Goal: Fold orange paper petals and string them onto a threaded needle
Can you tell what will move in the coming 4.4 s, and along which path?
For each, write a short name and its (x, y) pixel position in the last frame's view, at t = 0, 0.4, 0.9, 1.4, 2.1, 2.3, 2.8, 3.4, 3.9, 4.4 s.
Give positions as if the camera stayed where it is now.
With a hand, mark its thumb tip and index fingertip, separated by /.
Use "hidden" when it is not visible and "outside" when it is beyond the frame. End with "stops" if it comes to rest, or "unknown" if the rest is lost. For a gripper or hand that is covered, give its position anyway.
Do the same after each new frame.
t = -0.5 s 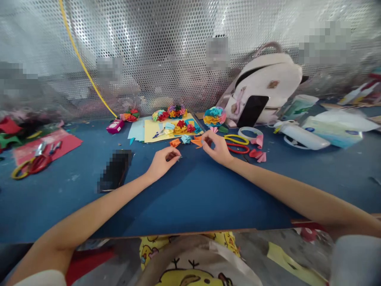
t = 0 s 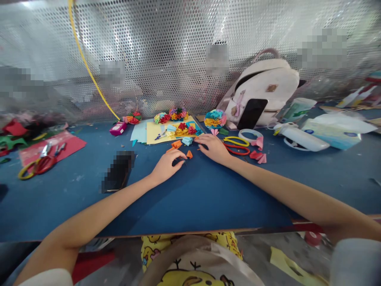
wide orange folded paper petal: (194, 149) (190, 154) (189, 160) (192, 163) (192, 164) (192, 166) (189, 162) (190, 161) (187, 164) (188, 165)
left hand: (183, 161)/(187, 160) (186, 161)/(187, 159) (188, 163)/(186, 166) (188, 162)/(185, 167) (188, 163)/(185, 170) (190, 166)/(186, 172) (186, 163)/(184, 174) (186, 160)/(185, 169) (183, 162)/(188, 158) (187, 164)/(188, 166)
right hand: (200, 144)/(193, 142) (194, 156)/(187, 153) (191, 162)/(187, 161) (191, 165)/(186, 163) (192, 160)/(190, 164) (192, 163)/(192, 167) (192, 161)/(186, 159) (193, 160)/(185, 154) stops

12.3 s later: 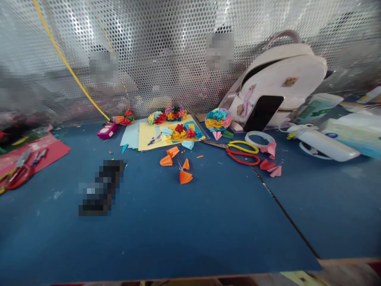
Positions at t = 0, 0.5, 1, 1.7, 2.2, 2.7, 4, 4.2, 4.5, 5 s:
wide orange folded paper petal: (186, 177) (186, 177) (186, 177) (186, 177) (184, 180) (182, 187) (184, 187) (186, 183) (191, 176) (187, 176)
thin threaded needle: (180, 166) (180, 166) (180, 166) (180, 166) (181, 166) (182, 169) (196, 177) (197, 180) (196, 177) (194, 178)

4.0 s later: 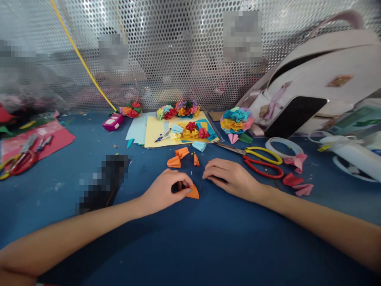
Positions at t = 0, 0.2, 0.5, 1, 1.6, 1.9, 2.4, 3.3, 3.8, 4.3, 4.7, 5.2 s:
wide orange folded paper petal: (192, 192) (195, 189) (200, 181) (196, 181) (198, 183) (199, 183) (198, 186) (198, 190) (197, 187) (200, 187) stops
left hand: (188, 190)/(191, 191) (191, 185)/(194, 186) (198, 178)/(201, 179) (195, 173)/(200, 176) (198, 176)/(202, 179) (198, 175)/(202, 180) (201, 180)/(203, 182) (200, 179)/(197, 186) (200, 181)/(193, 182) (201, 184)/(195, 184) (201, 185)/(195, 184) (200, 180)/(197, 185)
right hand: (210, 174)/(205, 178) (211, 178)/(206, 180) (212, 175)/(206, 177) (212, 172)/(205, 173) (211, 173)/(207, 176) (211, 174)/(207, 177) (211, 177)/(207, 180) (209, 177)/(207, 179) (209, 177)/(206, 178) (206, 181)/(203, 182) (205, 183)/(202, 188) (208, 180)/(203, 184)

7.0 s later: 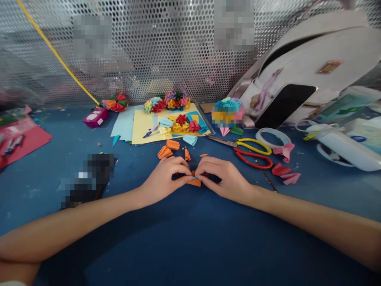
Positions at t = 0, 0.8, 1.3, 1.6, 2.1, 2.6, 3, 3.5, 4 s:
wide orange folded paper petal: (195, 181) (196, 187) (199, 185) (199, 183) (197, 186) (194, 180) (194, 188) (199, 191) (198, 186)
left hand: (194, 178)/(193, 182) (194, 182)/(193, 189) (195, 182)/(194, 185) (194, 183)/(194, 184) (193, 180)/(191, 184) (191, 184)/(190, 186) (191, 183)/(192, 189) (193, 191)/(193, 191) (193, 185)/(192, 182)
right hand: (198, 175)/(198, 180) (193, 175)/(205, 179) (195, 178)/(200, 182) (196, 175)/(201, 181) (195, 179)/(199, 182) (198, 180)/(202, 185) (197, 186)/(202, 185) (201, 183)/(200, 184) (197, 182)/(201, 181)

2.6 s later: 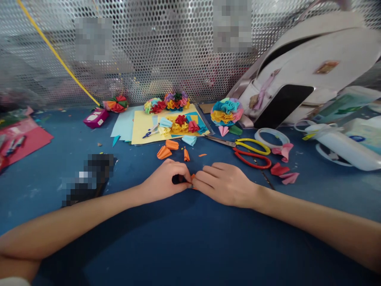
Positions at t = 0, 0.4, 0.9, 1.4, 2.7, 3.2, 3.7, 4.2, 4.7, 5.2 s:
wide orange folded paper petal: (193, 180) (193, 187) (198, 191) (196, 186) (198, 182) (189, 183) (188, 184) (191, 181) (194, 180) (194, 180)
left hand: (190, 184)/(189, 186) (190, 183)/(191, 189) (192, 190)/(192, 190) (192, 185)/(191, 181) (195, 208)/(197, 187) (191, 202)/(193, 191) (194, 204)/(189, 194) (194, 206)/(191, 195) stops
right hand: (197, 180)/(201, 184) (196, 185)/(201, 184) (199, 182)/(199, 184) (196, 182)/(199, 181) (199, 172)/(196, 173) (200, 210)/(187, 181) (205, 203)/(188, 184) (211, 203)/(189, 187) (216, 204)/(190, 189) (216, 205)/(193, 192)

